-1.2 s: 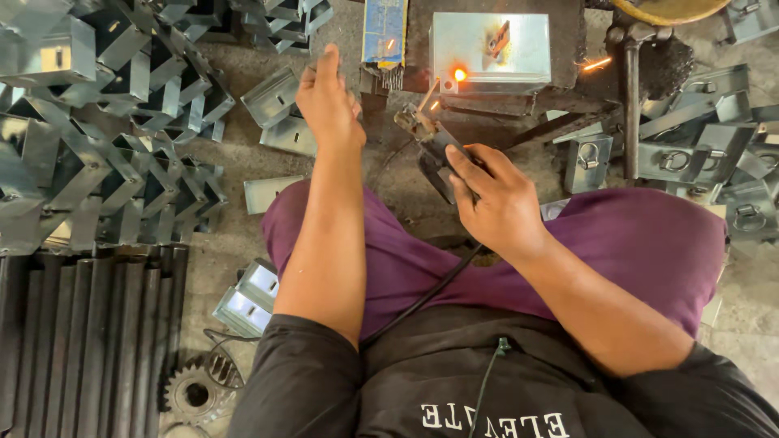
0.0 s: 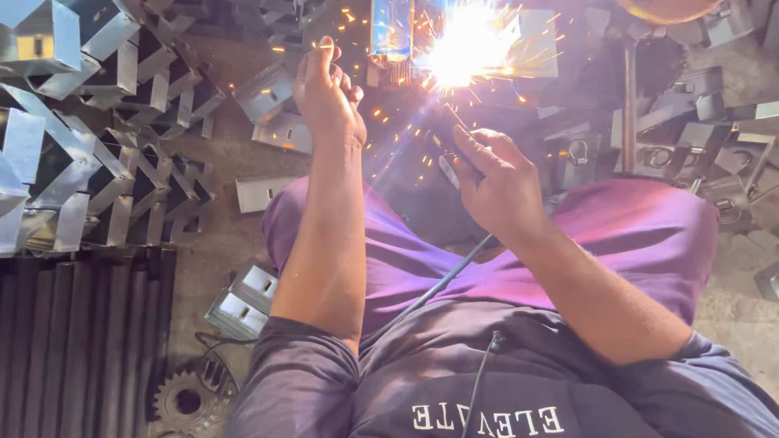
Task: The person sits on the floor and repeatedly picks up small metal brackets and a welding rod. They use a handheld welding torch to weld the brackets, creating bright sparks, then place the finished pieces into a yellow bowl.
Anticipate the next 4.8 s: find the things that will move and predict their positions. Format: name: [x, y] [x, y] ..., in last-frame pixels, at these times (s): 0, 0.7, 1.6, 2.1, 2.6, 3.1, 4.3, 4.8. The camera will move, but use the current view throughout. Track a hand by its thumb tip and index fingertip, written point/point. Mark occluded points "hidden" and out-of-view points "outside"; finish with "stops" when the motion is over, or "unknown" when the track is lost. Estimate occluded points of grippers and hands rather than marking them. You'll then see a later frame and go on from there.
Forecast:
black welding electrode holder with rod: [453, 131] [460, 132] [682, 105] [691, 100] [661, 99] [657, 98] [627, 82] [621, 99]
shiny rectangular metal box: [499, 44] [499, 44] [471, 51] [495, 25] [518, 27] [518, 27] [505, 54] [511, 51]
left hand: [325, 41]/[331, 56] [322, 43]/[326, 62] [539, 80]/[564, 37] [480, 114]/[517, 101] [442, 57]/outside [423, 59]/[429, 55] [445, 105]/[439, 12] [431, 151]/[437, 149]
right hand: [455, 160]/[457, 129] [467, 157]/[470, 119] [726, 99]/[683, 93] [737, 88]/[692, 93] [702, 80]/[657, 92] [695, 80]/[656, 94] [580, 111]/[648, 69] [581, 133]/[628, 99]

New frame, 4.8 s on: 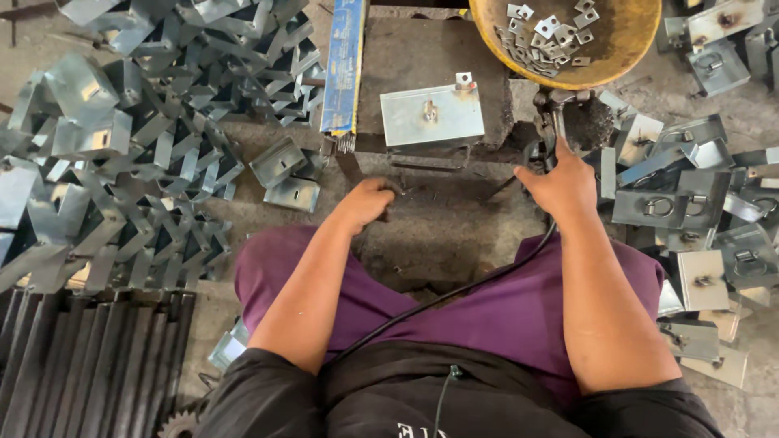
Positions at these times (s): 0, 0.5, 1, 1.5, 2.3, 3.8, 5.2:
black welding electrode holder with rod: [549, 140] [551, 149] [470, 183] [459, 186] [461, 187] [478, 163] [395, 182]
left hand: [392, 194]/[399, 193] [398, 155]/[396, 157] [393, 147]/[390, 164] [395, 149]/[395, 165] [399, 153]/[400, 157] [400, 144]/[402, 158] [285, 113]/[295, 132]
right hand: [517, 172]/[559, 140] [554, 153]/[550, 131] [451, 223]/[476, 169] [441, 223]/[463, 170] [444, 223]/[466, 169] [458, 201]/[484, 152] [398, 222]/[385, 186]

